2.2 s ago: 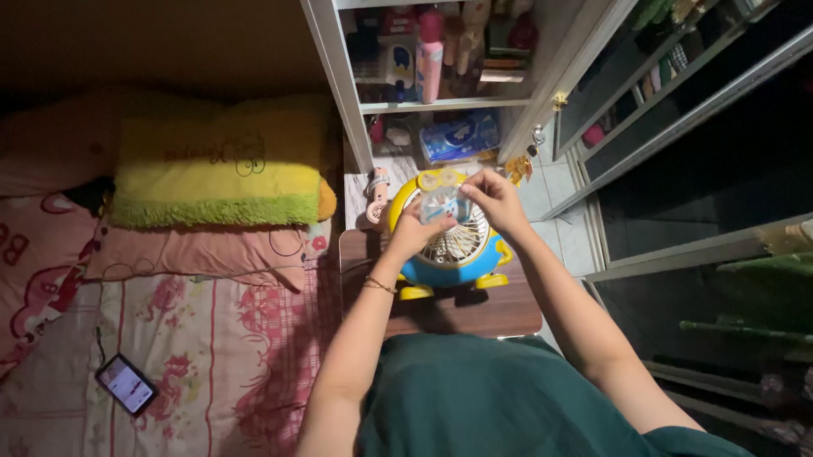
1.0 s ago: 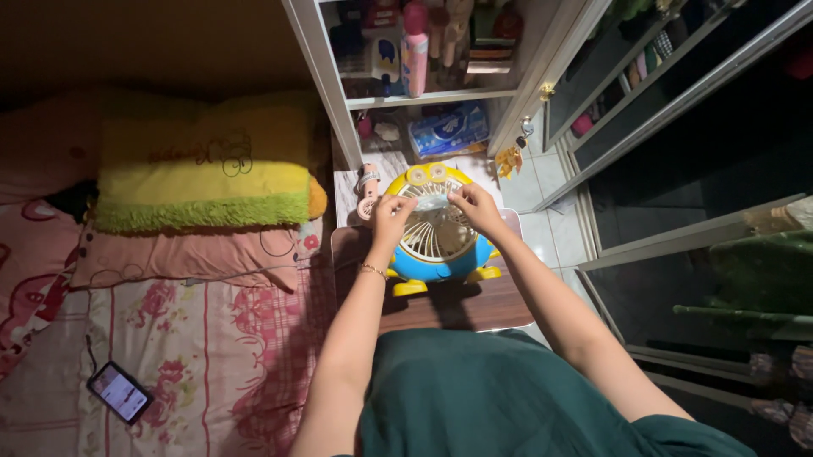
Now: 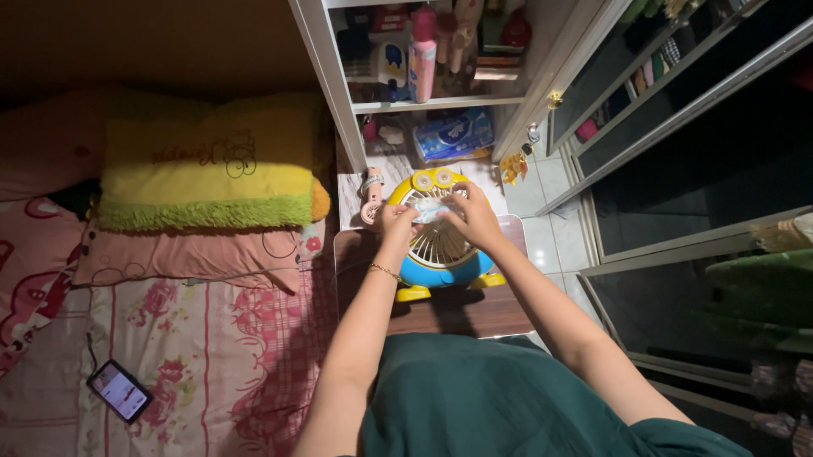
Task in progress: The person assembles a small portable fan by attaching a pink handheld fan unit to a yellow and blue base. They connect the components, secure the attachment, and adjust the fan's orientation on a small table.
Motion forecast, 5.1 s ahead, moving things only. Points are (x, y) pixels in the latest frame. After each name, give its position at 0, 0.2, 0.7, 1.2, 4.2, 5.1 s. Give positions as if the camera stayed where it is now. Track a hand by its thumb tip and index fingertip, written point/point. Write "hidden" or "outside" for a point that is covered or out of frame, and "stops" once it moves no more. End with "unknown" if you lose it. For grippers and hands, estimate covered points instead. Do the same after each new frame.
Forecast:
small blue and clear plastic packet: (431, 208) (434, 208) (448, 184) (454, 143) hidden hidden
left hand: (417, 212)/(406, 205) (416, 210)/(406, 197) (437, 179)/(436, 173) (429, 126)/(426, 127) (387, 135)/(386, 127) (387, 219)/(384, 201)
right hand: (443, 215)/(444, 202) (453, 216)/(448, 201) (464, 185)/(462, 176) (480, 154)/(491, 137) unknown

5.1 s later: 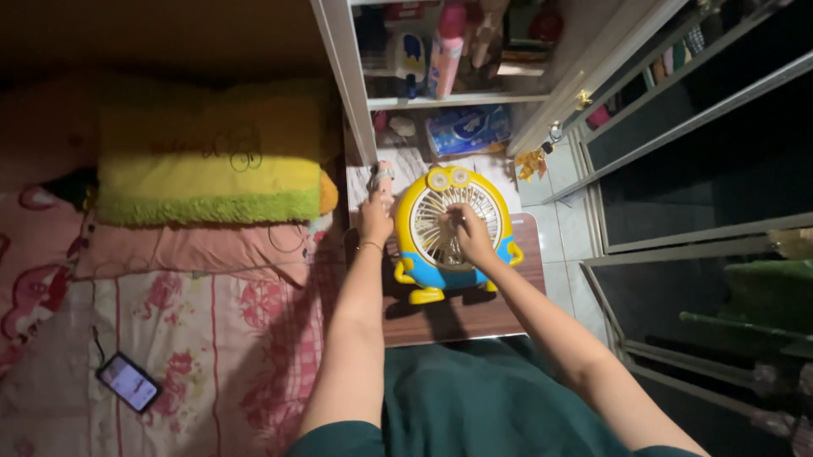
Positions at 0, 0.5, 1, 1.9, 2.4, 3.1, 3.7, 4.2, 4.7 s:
pink handheld fan: (382, 185) (386, 201) (435, 221) (446, 223) (434, 220) (429, 221) (427, 221) (427, 223) (433, 224)
left hand: (387, 213)/(383, 195) (377, 209)/(349, 166) (392, 197)/(397, 186) (415, 211)/(412, 203) (411, 206)/(410, 196) (422, 234)/(410, 202) (426, 229)/(410, 202) (422, 228)/(415, 203) (428, 227)/(417, 202)
right hand: (461, 223)/(454, 205) (468, 214)/(468, 191) (481, 230)/(476, 211) (482, 218)/(488, 212) (453, 233)/(441, 221) (445, 211)/(444, 205) (438, 226)/(430, 215) (448, 227)/(443, 223) (457, 221)/(457, 215)

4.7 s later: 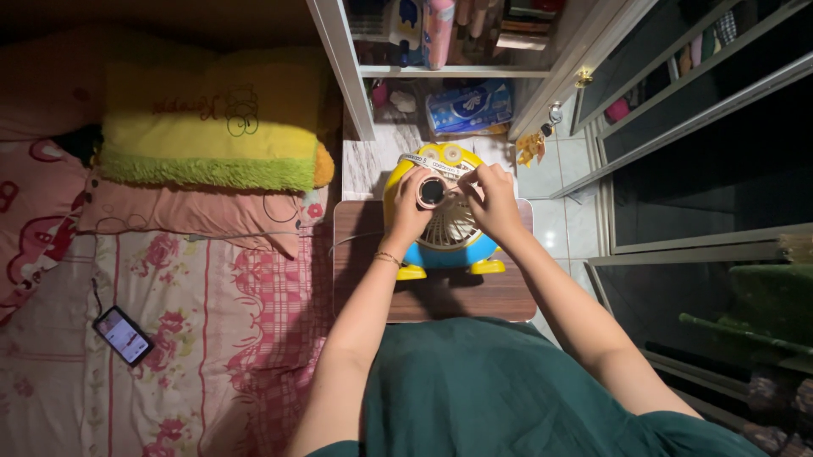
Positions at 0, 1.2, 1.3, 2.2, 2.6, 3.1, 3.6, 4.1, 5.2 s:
white cotton swab: (455, 184) (448, 192) (447, 194) (441, 194) (439, 194) hidden hidden hidden hidden
right hand: (466, 192)/(466, 185) (454, 202)/(454, 197) (451, 205)/(451, 201) (440, 212)/(436, 207) (439, 205)/(439, 203) (436, 208)/(432, 199) (443, 201)/(441, 192) (447, 184)/(448, 184) (458, 187)/(460, 184)

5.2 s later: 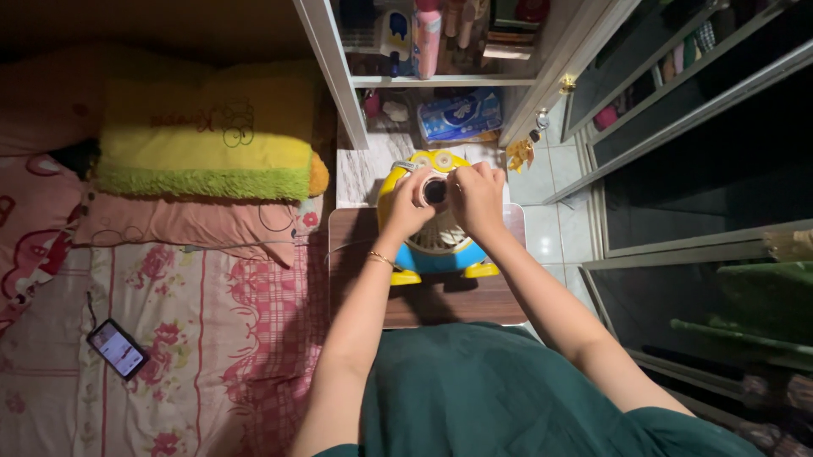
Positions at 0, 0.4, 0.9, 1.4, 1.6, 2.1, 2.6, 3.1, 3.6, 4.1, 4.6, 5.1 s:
pink handheld fan: (434, 190) (443, 195) (450, 190) (450, 200) (446, 200) (449, 198) (448, 196) (451, 197) (450, 197) (448, 202) (435, 209) (430, 209)
white cotton swab: hidden (470, 180) (526, 188) (487, 178) (480, 178) (477, 177) (479, 174) (480, 174) hidden hidden hidden (462, 173)
left hand: (439, 208)/(428, 169) (439, 191)/(424, 157) (422, 160)/(429, 152) (430, 155)/(464, 165) (443, 162)/(455, 159) (460, 175)/(438, 144) (462, 172)/(438, 146) (449, 170)/(439, 148) (449, 170)/(441, 148) (439, 172)/(434, 153) (413, 176)/(428, 171) (415, 178)/(421, 171)
right hand: (450, 189)/(452, 186) (471, 191)/(468, 184) (524, 185)/(530, 183) (494, 183)/(491, 176) (486, 181)/(482, 175) (455, 194)/(469, 159) (456, 198)/(470, 156) (459, 198)/(472, 158) (469, 181)/(474, 156) (479, 176)/(475, 174) (449, 197)/(450, 191) (466, 177)/(470, 172)

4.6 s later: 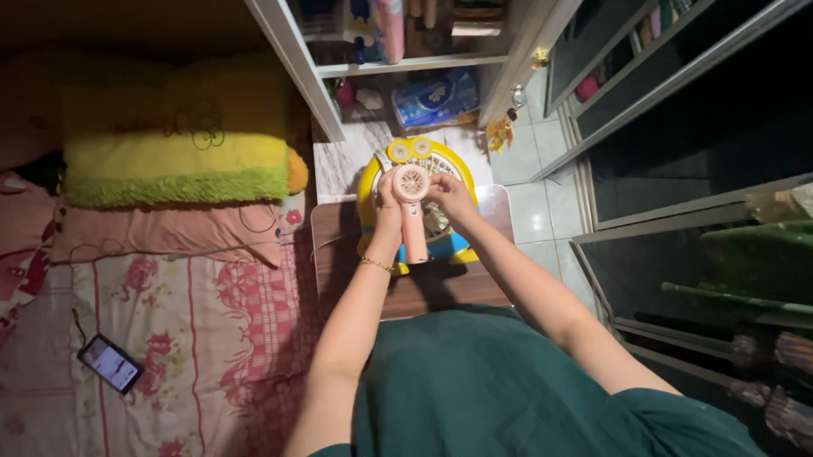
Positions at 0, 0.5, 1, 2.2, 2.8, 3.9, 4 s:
pink handheld fan: (412, 207) (407, 207) (408, 195) (383, 163) (365, 162) (373, 166) (375, 165)
left hand: (385, 175)/(401, 169) (388, 177)/(394, 169) (385, 167)/(391, 158) (356, 133)/(367, 128) (334, 134)/(353, 134) (343, 139)/(362, 142) (345, 139)/(364, 148)
right hand: (425, 193)/(426, 187) (441, 171)/(445, 165) (434, 162)/(443, 162) (367, 112)/(367, 100) (353, 101)/(344, 73) (357, 118)/(368, 109) (357, 120)/(365, 112)

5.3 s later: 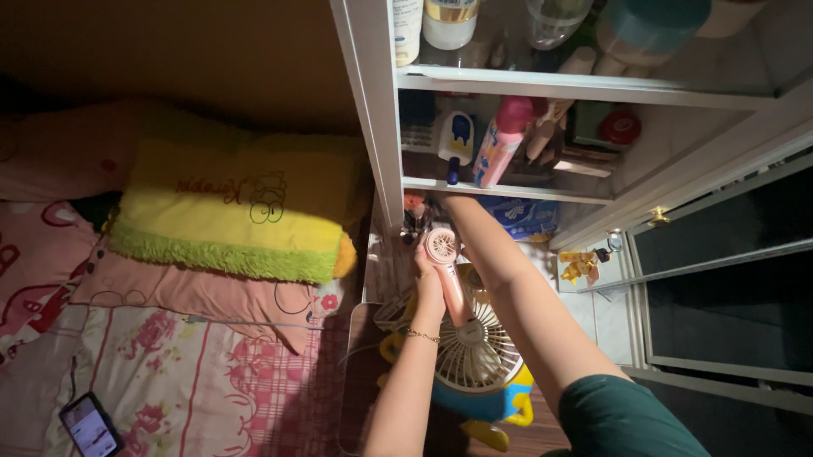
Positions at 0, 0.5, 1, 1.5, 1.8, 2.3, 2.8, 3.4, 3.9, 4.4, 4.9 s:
pink handheld fan: (448, 270) (451, 271) (450, 279) (455, 280) (455, 280) (456, 276) (455, 274) (462, 275) (483, 340) (496, 357) (496, 355)
thin pink brush: hidden hidden hidden hidden hidden hidden hidden outside (541, 379) (536, 381) (529, 369)
dark pink brush holder: (415, 221) (415, 221) (415, 221) (415, 221) (420, 229) (436, 208) (431, 210) (422, 211) stops
left hand: (418, 248)/(441, 246) (422, 243)/(439, 240) (420, 253)/(434, 241) (424, 256)/(435, 241) (422, 255)/(435, 242) (425, 250)/(433, 240) (426, 248)/(437, 239) (443, 251)/(442, 245) (470, 310)/(455, 287) (484, 335)/(470, 308) (502, 346)/(472, 314)
right hand: (420, 172)/(425, 158) (421, 166)/(429, 150) (440, 165)/(451, 150) (432, 232)/(436, 227) (430, 233)/(436, 232) (442, 188)/(438, 194) (441, 186)/(441, 182) (501, 403)/(497, 398) (537, 387)/(524, 377) (539, 395)/(533, 369) (537, 388)/(530, 361)

